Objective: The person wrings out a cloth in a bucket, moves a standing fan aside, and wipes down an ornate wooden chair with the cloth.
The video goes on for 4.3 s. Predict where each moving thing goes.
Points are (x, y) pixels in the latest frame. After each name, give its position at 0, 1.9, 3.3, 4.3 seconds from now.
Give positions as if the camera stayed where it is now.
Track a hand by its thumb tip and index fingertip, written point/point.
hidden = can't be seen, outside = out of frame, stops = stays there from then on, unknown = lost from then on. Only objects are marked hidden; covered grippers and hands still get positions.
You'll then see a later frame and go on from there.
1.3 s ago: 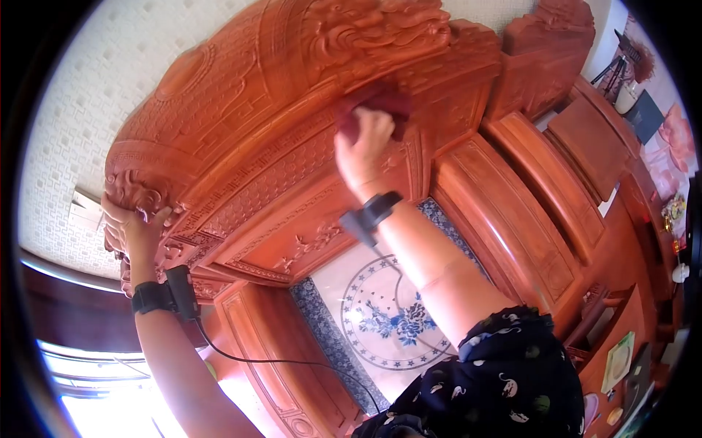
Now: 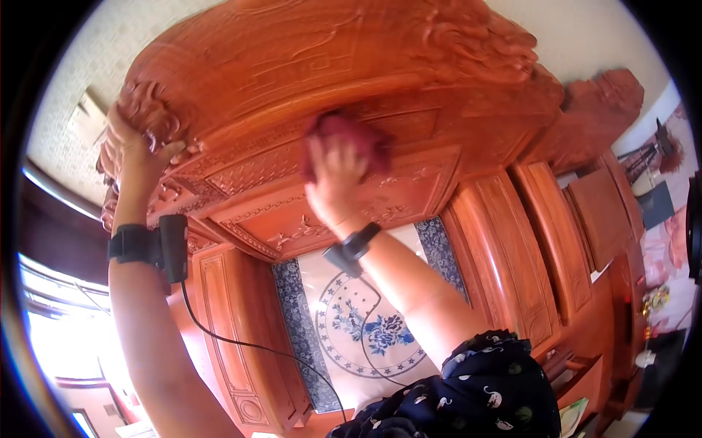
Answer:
dark red cloth: (347, 142) (227, 187) (191, 212) (308, 162)
left hand: (172, 141)/(117, 102) (261, 369)/(226, 353) (253, 359)/(225, 350) (257, 363)/(228, 352)
right hand: (307, 181)/(312, 144) (240, 207)/(224, 186) (204, 213)/(190, 211) (313, 180)/(296, 158)

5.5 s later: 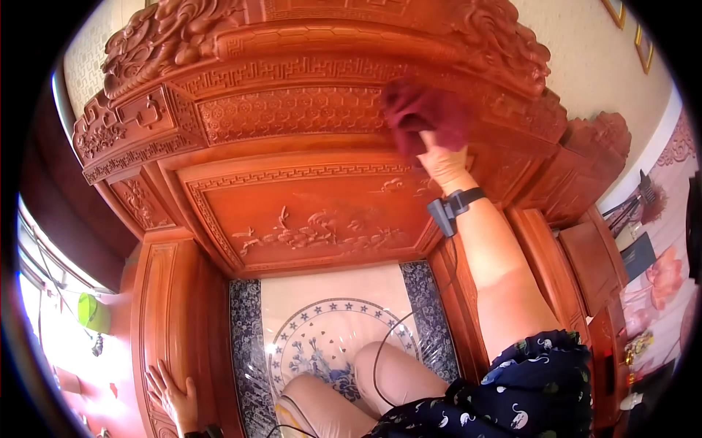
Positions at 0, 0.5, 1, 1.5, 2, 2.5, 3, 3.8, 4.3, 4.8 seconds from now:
dark red cloth: (423, 116) (439, 159) (204, 158) (437, 154) (213, 156) (314, 145) (513, 168) (494, 163) (337, 145) (208, 172)
right hand: (411, 147)/(411, 116) (391, 167)/(425, 140) (212, 187)/(200, 183) (428, 174)/(424, 151) (216, 188)/(208, 175) (325, 180)/(322, 180) (510, 172)/(522, 156) (491, 168)/(505, 150) (317, 185)/(309, 150) (214, 211)/(196, 183)

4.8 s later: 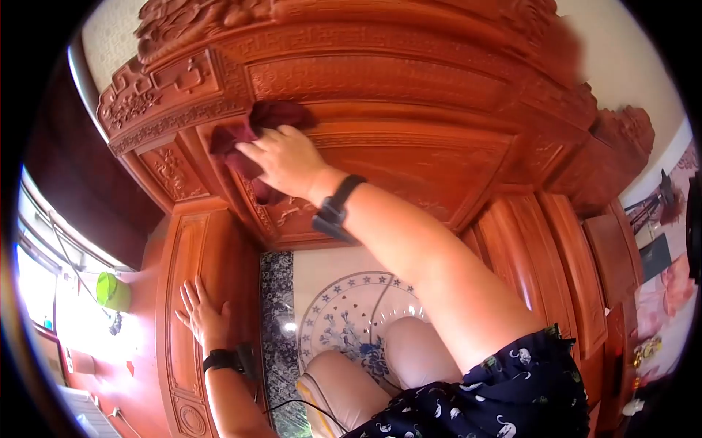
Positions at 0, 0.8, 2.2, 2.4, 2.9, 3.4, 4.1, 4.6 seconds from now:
dark red cloth: (254, 136) (483, 147) (245, 130) (188, 139) (239, 134) (227, 166) (237, 212) (246, 222)
right hand: (259, 176)/(242, 147) (475, 154)/(489, 135) (264, 158)/(231, 145) (200, 162)/(182, 154) (248, 161)/(230, 145) (234, 181)/(215, 172) (246, 210)/(216, 200) (249, 230)/(237, 229)

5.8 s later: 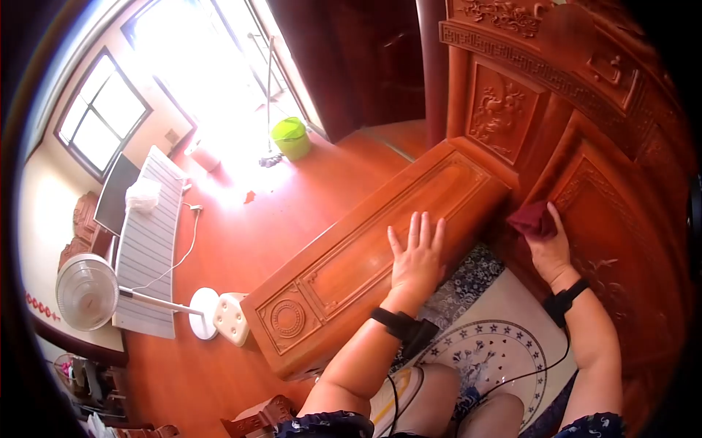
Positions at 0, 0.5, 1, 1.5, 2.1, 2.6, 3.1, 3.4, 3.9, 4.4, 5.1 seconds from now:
dark red cloth: (532, 221) (528, 226) (589, 182) (606, 177) hidden (674, 308) hidden (638, 372) hidden (648, 366) (599, 366)
left hand: (443, 266)/(440, 220) (443, 268)/(441, 222) (441, 266)/(441, 221) (443, 271)/(447, 220) (438, 272)/(449, 222) (434, 267)/(444, 220) (427, 260)/(438, 216) stops
right hand: (531, 228)/(528, 211) (529, 238)/(519, 223) (578, 201)/(590, 179) (602, 201)/(600, 174) unknown

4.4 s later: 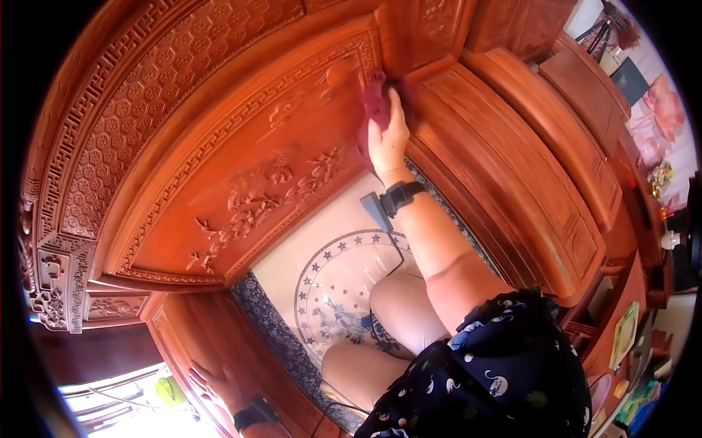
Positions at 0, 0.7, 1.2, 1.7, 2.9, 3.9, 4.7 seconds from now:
dark red cloth: (376, 103) (351, 191) (260, 175) (337, 118) outside outside outside
right hand: (374, 113)/(393, 88) (361, 169)/(350, 165) (247, 221)/(215, 207) (307, 149)/(312, 130) outside outside outside

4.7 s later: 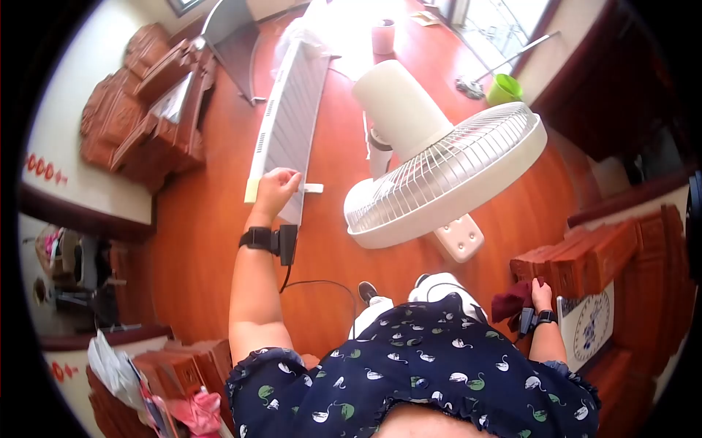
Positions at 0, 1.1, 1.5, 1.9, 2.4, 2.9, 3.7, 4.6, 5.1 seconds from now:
dark red cloth: (513, 302) (401, 371) (410, 374) (417, 373) (413, 369) (404, 374) (481, 347) (599, 308) (594, 367)
white standing fan: (428, 164) (429, 167) (441, 197) (406, 157) (369, 130) (384, 134) (383, 152) stops
left hand: (299, 179)/(296, 180) (388, 158)/(393, 146) (392, 185)/(394, 162) (364, 167)/(362, 146) (340, 154)/(345, 142) (350, 162)/(355, 148) (306, 198)/(302, 198) (425, 245)/(419, 248) (576, 219)/(570, 220)
right hand: (535, 278)/(535, 286) (427, 374)/(426, 377) (434, 377)/(432, 380) (440, 376)/(439, 378) (437, 373)/(437, 375) (425, 378)/(425, 381) (502, 354)/(496, 350) (615, 317)/(609, 311) (605, 374)/(597, 374)

